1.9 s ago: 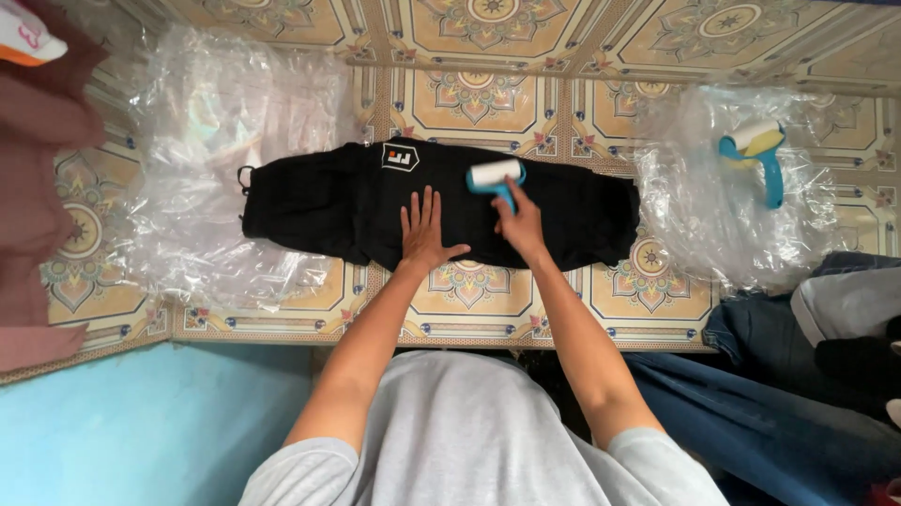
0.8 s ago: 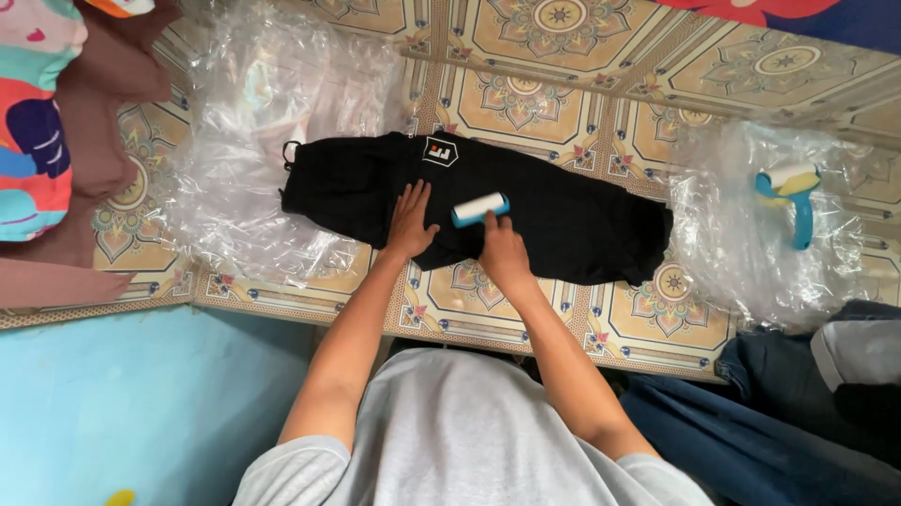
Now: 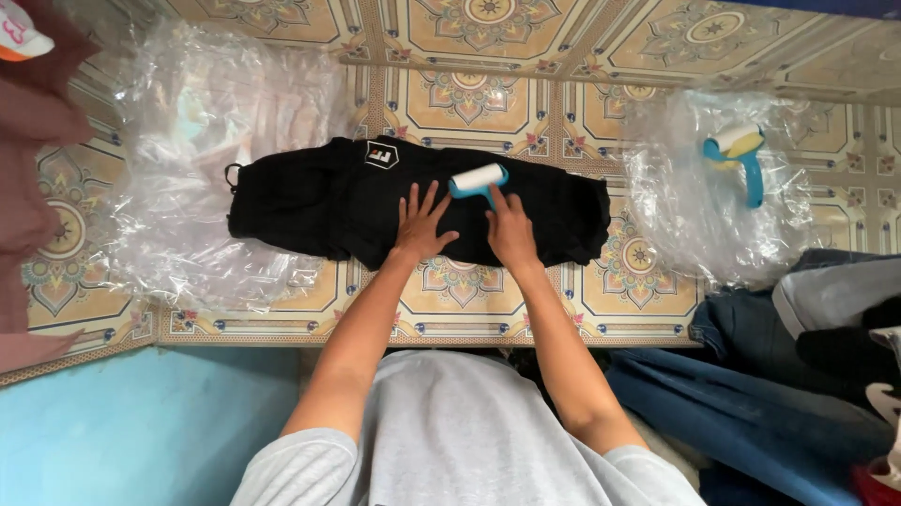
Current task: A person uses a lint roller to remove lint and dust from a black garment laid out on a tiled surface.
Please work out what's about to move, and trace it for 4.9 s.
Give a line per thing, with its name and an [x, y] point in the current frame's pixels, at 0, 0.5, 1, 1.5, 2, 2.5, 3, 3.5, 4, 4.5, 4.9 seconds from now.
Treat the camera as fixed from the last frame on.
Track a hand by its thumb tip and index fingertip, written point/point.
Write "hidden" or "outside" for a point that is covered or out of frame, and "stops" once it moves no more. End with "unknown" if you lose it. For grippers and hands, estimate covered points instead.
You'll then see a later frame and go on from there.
blue lint roller with white roll: [481, 183] [523, 232] [526, 252] [493, 254] stops
black pants with logo patch: [420, 204] [420, 204] [420, 204] [425, 198] [431, 199] [431, 197] [431, 188] [433, 176] [437, 180] [427, 190] [431, 191]
left hand: [456, 234]/[450, 195] [454, 232]/[439, 189] [455, 221]/[447, 184] [428, 216]/[419, 177] [543, 242]/[522, 210] [530, 246]/[534, 227] [548, 197]/[547, 173] [560, 169]/[568, 166] [541, 166]/[541, 143] [458, 178]/[457, 175] [434, 162]/[432, 161]
right hand: [492, 214]/[491, 186] [528, 251]/[530, 230] [548, 276]/[537, 252] [555, 234]/[559, 213] [588, 199]/[593, 191] [541, 208]/[564, 173] [560, 201]/[567, 188] [600, 199]/[573, 191] [578, 214]/[596, 213] [577, 240]/[587, 223] [585, 246]/[582, 232]

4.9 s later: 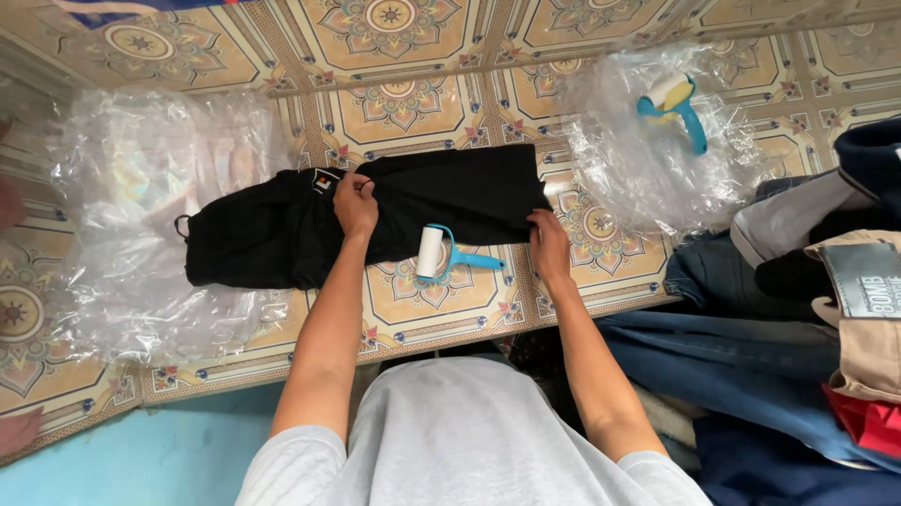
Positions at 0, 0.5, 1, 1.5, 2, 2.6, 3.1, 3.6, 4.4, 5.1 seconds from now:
blue lint roller with white roll: [446, 254] [454, 257] [519, 203] [499, 200] [513, 183] [497, 165] [450, 173] [414, 188] [484, 188] [461, 207]
black pants with logo patch: [369, 214] [366, 220] [368, 223] [365, 230] [365, 230] [365, 230] [365, 230] [365, 231] [389, 229] [386, 226]
left hand: [371, 184]/[368, 183] [420, 262]/[413, 240] [378, 256]/[377, 260] [424, 245]/[425, 221] [441, 260]/[457, 226] [446, 265]/[457, 232] [436, 265]/[432, 240] [354, 239]/[349, 217] [359, 225]/[356, 229] [374, 220]/[377, 204]
right hand: [534, 231]/[527, 218] [479, 273]/[477, 261] [528, 235]/[536, 225] [519, 217]/[520, 195] [517, 198]/[526, 188] [507, 183]/[511, 168] [464, 190]/[465, 172] [432, 215]/[434, 187] [513, 215]/[517, 201] [486, 238]/[490, 215]

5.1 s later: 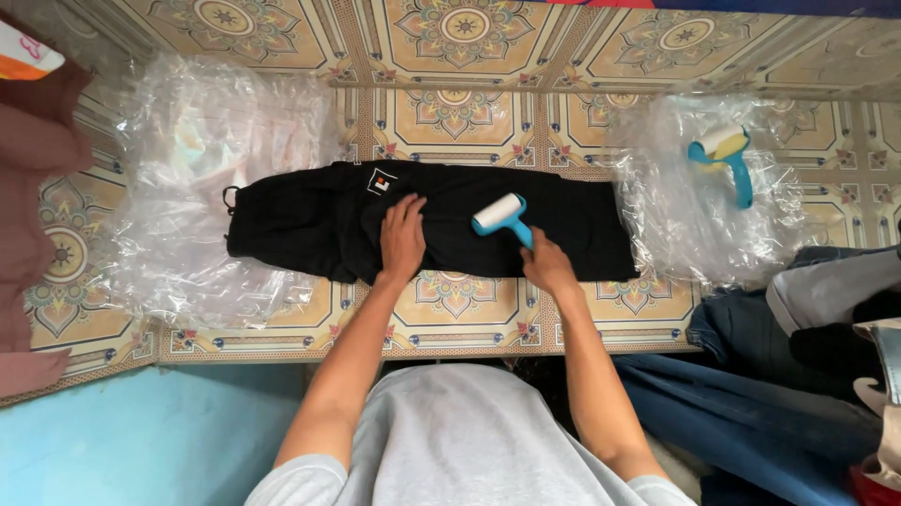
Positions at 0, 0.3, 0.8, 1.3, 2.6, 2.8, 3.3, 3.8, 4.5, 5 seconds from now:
blue lint roller with white roll: [505, 218] [482, 194] [485, 175] [505, 252] [465, 242] [458, 247] [469, 247] [400, 183] [363, 209] [411, 255]
black pants with logo patch: [432, 222] [430, 220] [438, 227] [428, 227] [433, 240] [430, 243] [439, 240] [434, 234] stops
left hand: [420, 215]/[426, 200] [415, 191]/[417, 182] [433, 210]/[426, 209] [390, 278]/[400, 269] [350, 254]/[351, 262] [367, 231]/[370, 215] [371, 185]/[364, 185] [353, 234]/[335, 227] [333, 239]/[325, 246] [324, 264]/[314, 238]
right hand: [523, 253]/[529, 231] [502, 219]/[504, 203] [499, 203]/[504, 183] [540, 268]/[524, 249] [503, 259]/[505, 231] [470, 258]/[473, 240] [482, 258]/[483, 247] [410, 201]/[420, 190] [385, 232]/[381, 211] [436, 268]/[427, 253]

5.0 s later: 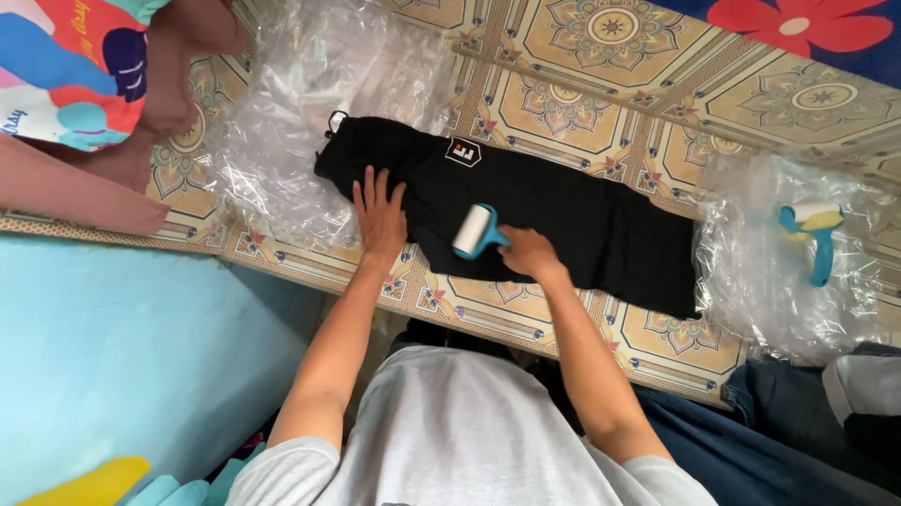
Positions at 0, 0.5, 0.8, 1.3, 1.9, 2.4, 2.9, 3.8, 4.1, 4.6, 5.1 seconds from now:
blue lint roller with white roll: [481, 232] [465, 224] [424, 186] [389, 162] [360, 153] [434, 146] [582, 206] [565, 190] [579, 192] [544, 235] [527, 237]
black pants with logo patch: [507, 215] [519, 220] [518, 216] [506, 211] [506, 212] [511, 213] [560, 232] [577, 227] stops
left hand: [400, 213]/[401, 185] [367, 178]/[347, 154] [381, 185]/[364, 156] [335, 165]/[316, 143] [327, 164]/[315, 165] [331, 158]/[321, 157] [531, 258]/[554, 232] [476, 244]/[489, 234] [502, 247]/[499, 239] [499, 252]/[484, 195] [469, 231]/[461, 214]
right hand: [502, 251]/[497, 235] [480, 246]/[479, 226] [441, 209]/[438, 190] [413, 187]/[409, 164] [384, 175]/[379, 151] [447, 168]/[454, 151] [579, 225]/[571, 228] [548, 224]/[574, 217] [566, 222]/[594, 214] [549, 250]/[541, 238] [537, 249]/[527, 241]

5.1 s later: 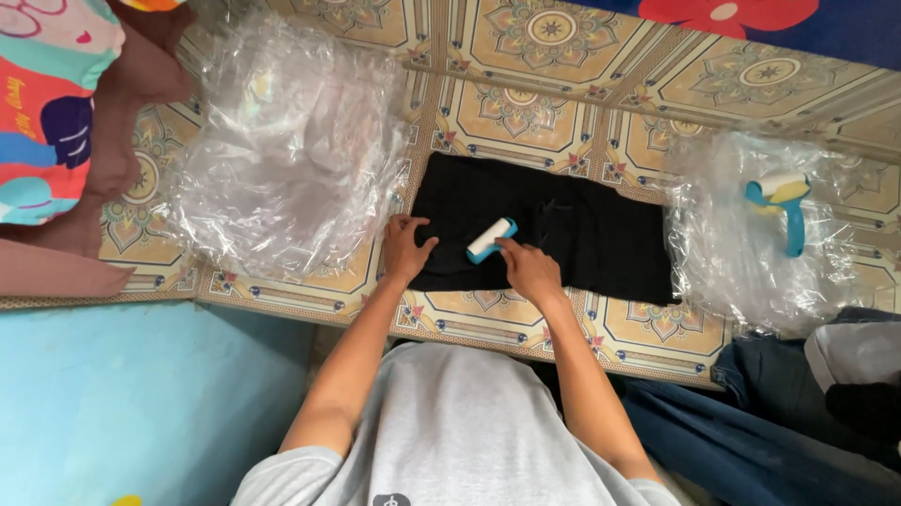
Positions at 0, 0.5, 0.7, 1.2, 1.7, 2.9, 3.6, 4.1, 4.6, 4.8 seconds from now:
blue lint roller with white roll: [494, 240] [455, 194] [473, 233] [497, 233] [526, 228] [551, 199] [479, 207] [450, 197] [376, 193] [362, 200]
black pants with logo patch: [538, 229] [534, 227] [536, 227] [530, 224] [537, 225] [536, 218] [519, 219] [513, 212] [454, 202] [453, 201]
left hand: [438, 240]/[428, 225] [430, 235]/[408, 217] [420, 232]/[411, 219] [416, 223]/[409, 221] [405, 224]/[404, 223] [420, 214]/[417, 200] [484, 236]/[483, 225] [469, 210]/[466, 207] [414, 202]/[394, 206] [397, 208]/[388, 211]
right hand: [504, 251]/[495, 244] [462, 208]/[458, 199] [479, 240]/[476, 238] [520, 233]/[510, 224] [550, 231]/[535, 223] [551, 229]/[559, 225] [616, 265]/[656, 282] [580, 212]/[606, 209] [474, 234]/[489, 205] [477, 256]/[465, 219]

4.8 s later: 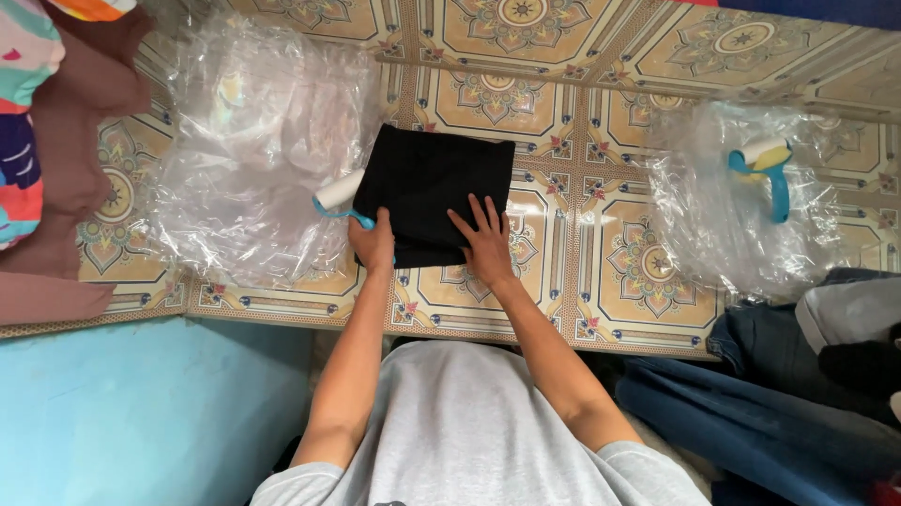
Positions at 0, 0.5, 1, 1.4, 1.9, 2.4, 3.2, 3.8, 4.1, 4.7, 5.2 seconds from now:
blue lint roller with white roll: [343, 200] [384, 181] [398, 196] [512, 204] [512, 220] [470, 195] [497, 231] [521, 241] [534, 220] [586, 177] [566, 203]
black pants with logo patch: [435, 194] [445, 194] [462, 216] [462, 216] [459, 218] [458, 214] [458, 214] [458, 214] [458, 214] [493, 227] [469, 217]
left hand: [380, 205]/[371, 209] [406, 199]/[391, 192] [415, 207]/[427, 212] [436, 182]/[438, 167] [386, 161]/[386, 157] [437, 226]/[422, 199] [416, 247]/[410, 231] [397, 248]/[406, 235] [417, 287]/[430, 253] [421, 207]/[434, 189] [434, 212]/[398, 197]
right hand: [464, 247]/[448, 211] [490, 206]/[520, 196] [492, 226]/[505, 205] [526, 218]/[515, 219] [524, 237]/[528, 228] [478, 213]/[484, 203] [517, 244]/[512, 234] [546, 252]/[540, 242] [517, 247]/[532, 243] [581, 204]/[585, 198] [538, 224]/[557, 220]

